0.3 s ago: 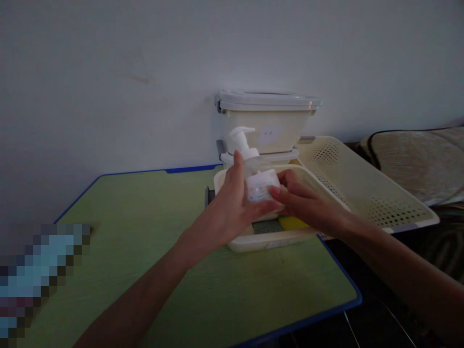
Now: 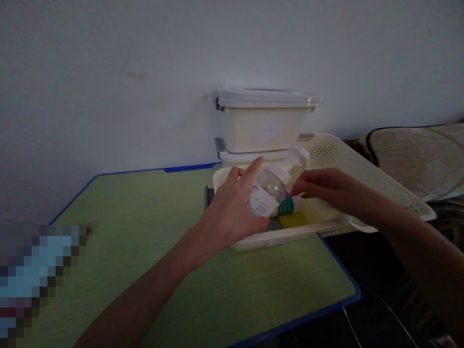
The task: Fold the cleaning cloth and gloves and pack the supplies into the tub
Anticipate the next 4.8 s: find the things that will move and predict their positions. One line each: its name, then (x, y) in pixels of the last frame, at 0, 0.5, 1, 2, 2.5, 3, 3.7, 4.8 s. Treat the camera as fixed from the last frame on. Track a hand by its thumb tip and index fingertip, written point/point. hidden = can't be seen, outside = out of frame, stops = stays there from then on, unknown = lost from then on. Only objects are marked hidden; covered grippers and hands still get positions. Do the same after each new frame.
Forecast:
clear pump bottle with white label: (268, 190) (269, 208) (264, 217) (262, 217) (263, 218) (264, 219) (264, 219) (263, 215)
left hand: (264, 214)/(259, 156) (267, 223)/(260, 197) (257, 220)/(253, 206) (253, 208)/(238, 219) (252, 207)/(240, 214) (252, 206)/(239, 217) (254, 206)/(240, 216) (227, 140)/(225, 131)
right hand: (293, 185)/(298, 192) (292, 207)/(285, 201) (289, 221)/(294, 217) (284, 210)/(272, 215) (282, 206)/(269, 206) (282, 202)/(279, 209) (281, 201)/(284, 209) (320, 143)/(314, 147)

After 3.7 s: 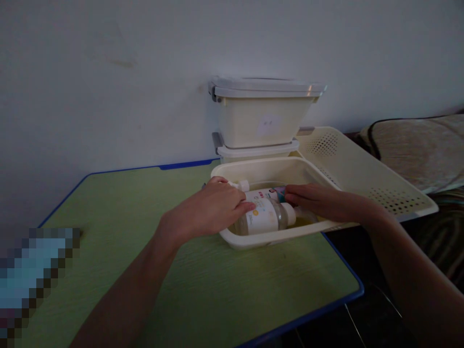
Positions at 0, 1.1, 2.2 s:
left hand: (255, 204)/(240, 215) (224, 133)/(222, 124) (212, 76)/(221, 72)
right hand: (283, 198)/(285, 206) (326, 136)/(318, 140) (347, 69)/(327, 73)

